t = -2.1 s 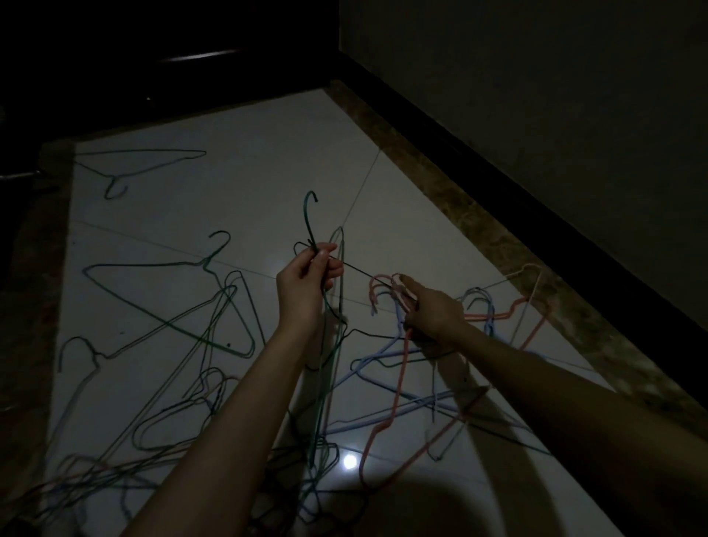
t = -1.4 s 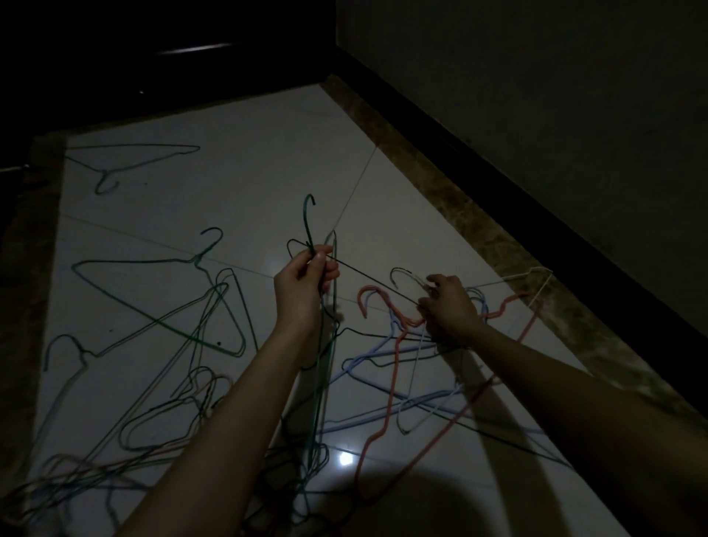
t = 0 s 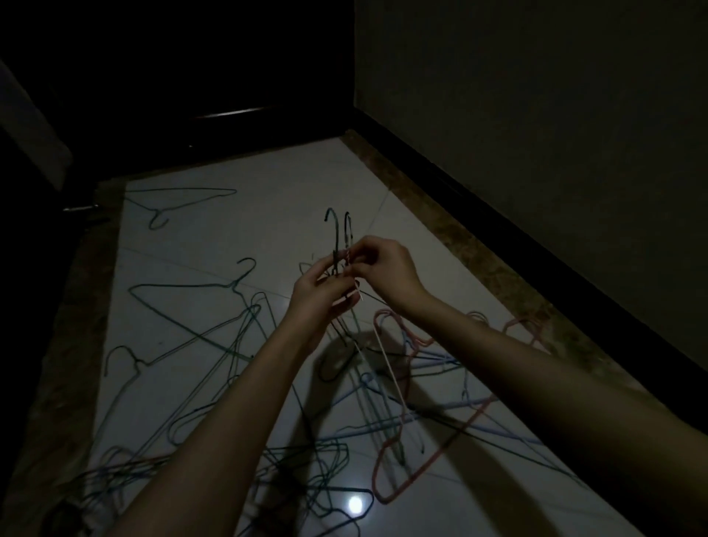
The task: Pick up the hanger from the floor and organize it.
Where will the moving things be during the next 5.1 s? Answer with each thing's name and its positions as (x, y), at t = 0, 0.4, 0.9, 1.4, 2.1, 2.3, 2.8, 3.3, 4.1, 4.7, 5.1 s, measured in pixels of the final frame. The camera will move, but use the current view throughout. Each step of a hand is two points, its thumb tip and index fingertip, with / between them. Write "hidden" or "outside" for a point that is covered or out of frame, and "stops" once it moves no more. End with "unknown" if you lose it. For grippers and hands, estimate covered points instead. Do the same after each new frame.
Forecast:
bunch of hangers: (352, 332) (341, 349) (346, 347) (339, 348) (346, 341) (342, 337) (343, 341) (388, 350) (413, 345) (390, 354) (390, 349)
red plastic hanger: (448, 393) (448, 393) (442, 392) (446, 383) (401, 326) (382, 332) (348, 340) hidden hidden hidden hidden
light blue plastic hanger: (454, 382) (454, 382) (454, 382) (454, 382) (454, 382) (454, 382) (454, 382) (454, 382) (454, 382) (492, 383) (483, 399)
white wire hanger: hidden hidden hidden hidden hidden hidden hidden (468, 418) (475, 413) (480, 421) (485, 421)
left hand: (354, 277)/(349, 254) (349, 291)/(354, 279) (358, 290)/(359, 281) (350, 298)/(352, 288) (357, 283)/(355, 265) (351, 284)/(348, 260) (357, 281)/(358, 262) (397, 287)/(397, 274) (422, 286)/(423, 273) (402, 289)/(402, 275) (403, 284)/(405, 271)
right hand: (349, 268)/(345, 259) (385, 299)/(385, 286) (408, 351)/(413, 342) (418, 321)/(411, 316) (371, 270)/(370, 263) (360, 265)/(356, 257) (365, 266)/(364, 252) (471, 350)/(474, 338) (465, 381)/(467, 388) (473, 386)/(474, 393) (488, 389)/(487, 388)

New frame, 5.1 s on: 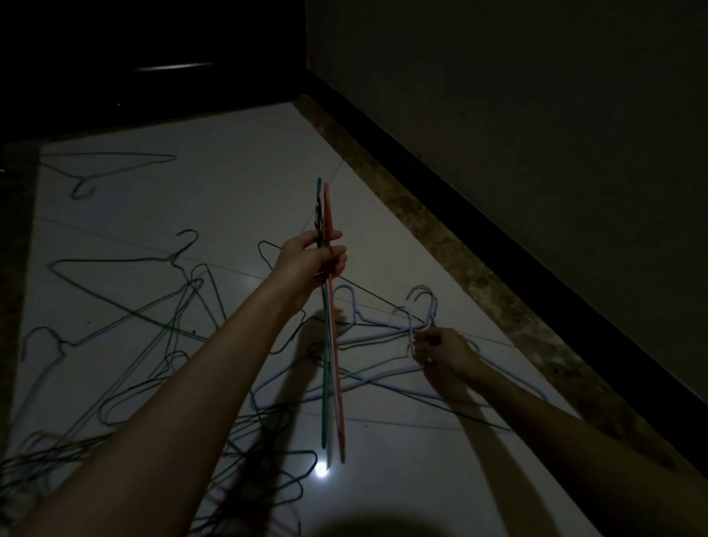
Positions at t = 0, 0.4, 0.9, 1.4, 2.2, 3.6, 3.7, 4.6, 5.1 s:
bunch of hangers: (329, 316) (344, 312) (346, 309) (334, 292) (315, 287) (324, 301) (324, 306) (326, 303) (317, 298)
light blue plastic hanger: (424, 360) (424, 355) (428, 340) (440, 292) (437, 225) (351, 299) (352, 298) hidden hidden
light blue plastic hanger: (360, 357) (360, 357) (360, 357) (360, 357) (360, 357) (360, 357) (360, 357) (360, 357) (372, 339)
white wire hanger: (409, 376) (378, 371) stops
left hand: (342, 251)/(343, 237) (355, 250)/(355, 237) (356, 253)/(357, 240) (345, 229)/(347, 216) (324, 207)/(326, 189) (329, 238)/(328, 211) (332, 242)/(334, 214) (328, 246)/(330, 232) (319, 243)/(323, 225)
right hand: (429, 350)/(428, 350) (438, 324)/(437, 319) (439, 301)/(437, 300) (455, 259)/(447, 257) (457, 190)/(449, 183) (326, 228)/(330, 217) (326, 224)/(324, 218) (393, 298)/(396, 286) (395, 313)/(390, 309)

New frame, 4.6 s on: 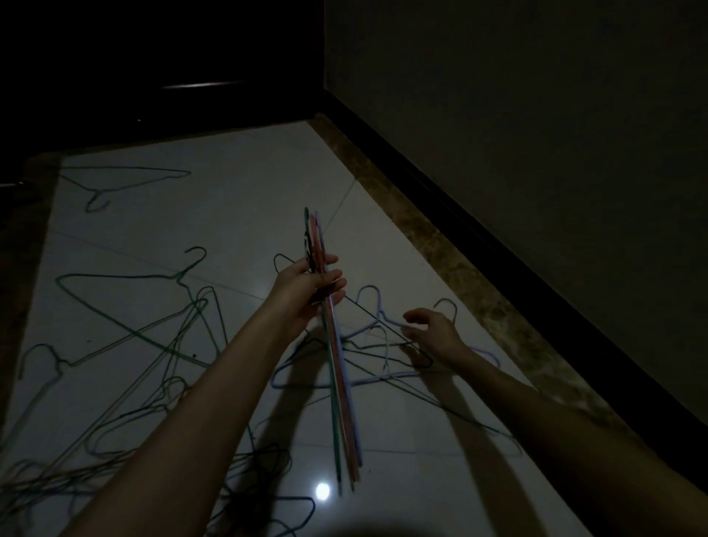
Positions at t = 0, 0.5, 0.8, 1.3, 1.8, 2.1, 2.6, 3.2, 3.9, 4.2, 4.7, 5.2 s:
bunch of hangers: (332, 338) (323, 331) (315, 327) (289, 318) (288, 307) (297, 302) (295, 309) (290, 313) (289, 313) (287, 305) (278, 304) (266, 304)
light blue plastic hanger: (382, 357) (378, 363) (382, 354) (397, 326) (340, 296) (289, 293) (244, 329) (275, 306) (274, 316) (255, 321) (201, 332) hidden
left hand: (336, 276)/(338, 262) (327, 272)/(332, 254) (325, 264)/(330, 247) (299, 239)/(304, 219) (292, 241)/(294, 226) (308, 257)/(304, 227) (308, 243)/(294, 222) (286, 250)/(271, 241) (285, 241)/(269, 234) (282, 233)/(267, 226) (259, 233)/(252, 211) (249, 236)/(248, 218)
right hand: (403, 329)/(406, 316) (404, 343)/(399, 339) (413, 326)/(407, 327) (430, 279)/(424, 272) (403, 246)/(396, 236) (366, 239)/(350, 226) (337, 262)/(316, 242) (376, 264)/(327, 244) (376, 280)/(370, 267) (359, 281)/(349, 282) (331, 298)/(323, 299) (337, 313)/(332, 305)

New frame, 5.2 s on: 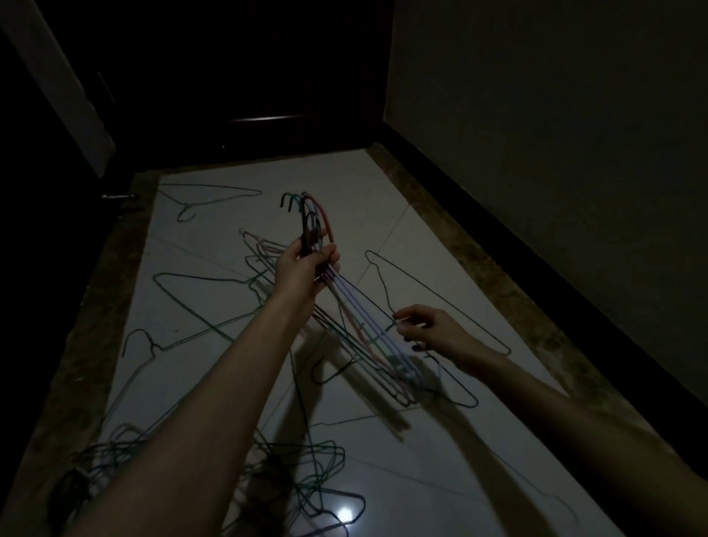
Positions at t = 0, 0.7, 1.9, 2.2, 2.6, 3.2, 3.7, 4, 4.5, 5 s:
bunch of hangers: (337, 310) (305, 325) (270, 306) (275, 328) (340, 351) (366, 366) (375, 373) (367, 373) (356, 356) (322, 344)
black wire hanger: (396, 354) (386, 338) (365, 349) (354, 370) (352, 337) hidden hidden hidden hidden hidden
white wire hanger: (437, 435) (437, 435) (437, 435) (437, 435) (437, 435) (437, 435) (471, 464) (469, 462) (455, 392) (394, 349)
left hand: (330, 250)/(328, 235) (315, 267)/(315, 250) (283, 237)/(285, 218) (302, 261)/(304, 243) (355, 309)/(352, 269) (375, 310)/(383, 288) (383, 318)/(392, 296) (377, 319)/(386, 297) (356, 301)/(362, 277) (328, 289)/(331, 262)
right hand: (397, 325)/(392, 317) (363, 364)/(357, 351) (371, 327)/(372, 331) (360, 311)/(355, 311) (356, 275)/(346, 265) (429, 358)/(430, 347) (467, 441)/(485, 425) (483, 429)/(493, 412) (447, 354)/(453, 352) (391, 293)/(395, 291)

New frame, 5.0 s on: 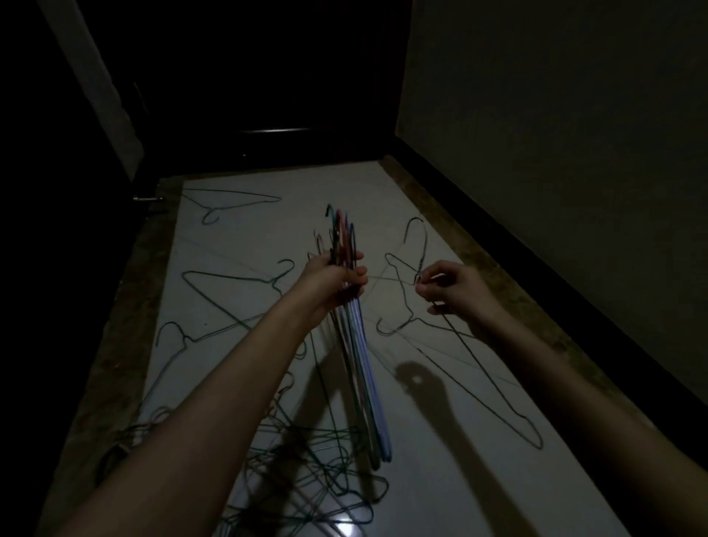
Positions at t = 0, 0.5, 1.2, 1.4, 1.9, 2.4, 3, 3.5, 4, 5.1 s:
bunch of hangers: (354, 332) (320, 305) (354, 311) (358, 310) (355, 310) (340, 311) (274, 319) (248, 327) (213, 340) (171, 375)
white wire hanger: (431, 327) (324, 289) hidden hidden hidden hidden hidden hidden hidden hidden
dark green wire hanger: (435, 301) (435, 301) (435, 301) (435, 301) (435, 307) (376, 293) (297, 311) (264, 320) hidden hidden
green wire hanger: (304, 372) (304, 372) (304, 372) (304, 372) (304, 372) (304, 372) (304, 372) (304, 372) (304, 372) (316, 337)
left hand: (361, 282)/(363, 259) (315, 256)/(313, 231) (351, 263)/(347, 245) (356, 270)/(352, 252) (354, 274)/(349, 254) (336, 273)/(329, 257) (258, 275)/(244, 248) (241, 281)/(222, 259) (205, 285)/(202, 274) (175, 309)/(170, 295)
right hand: (417, 288)/(422, 285) (317, 241)/(317, 236) (419, 310)/(419, 300) (427, 327)/(427, 316) (423, 328)/(426, 330) (379, 274)/(377, 271) (275, 280)/(271, 275) (246, 284)/(242, 279) (244, 330)/(250, 320) (279, 338)/(276, 336)

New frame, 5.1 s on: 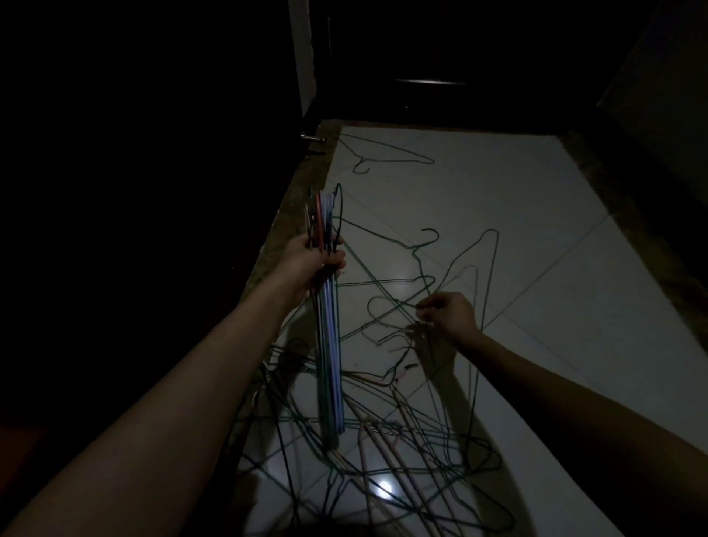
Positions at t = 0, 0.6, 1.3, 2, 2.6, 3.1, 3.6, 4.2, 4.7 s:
bunch of hangers: (327, 319) (396, 307) (405, 310) (376, 334) (329, 346) (344, 331) (367, 322) (367, 328) (364, 321)
green wire hanger: (459, 327) (487, 284) (461, 312) hidden hidden hidden hidden hidden hidden
green wire hanger: hidden hidden hidden (420, 445) (408, 460) (435, 416) (486, 345) (486, 345) (485, 340)
left hand: (345, 256)/(343, 241) (416, 254)/(415, 233) (424, 262)/(422, 234) (388, 283)/(390, 261) (353, 297)/(358, 272) (364, 284)/(368, 259) (384, 278)/(387, 252) (386, 286)/(393, 259) (386, 279)/(394, 251)
right hand: (421, 314)/(417, 311) (461, 246)/(460, 239) (433, 241)/(428, 232) (399, 303)/(398, 295) (409, 432)/(417, 405) (444, 393)/(445, 380) (491, 354)/(493, 333) (441, 397)/(438, 378) (481, 331)/(476, 329)

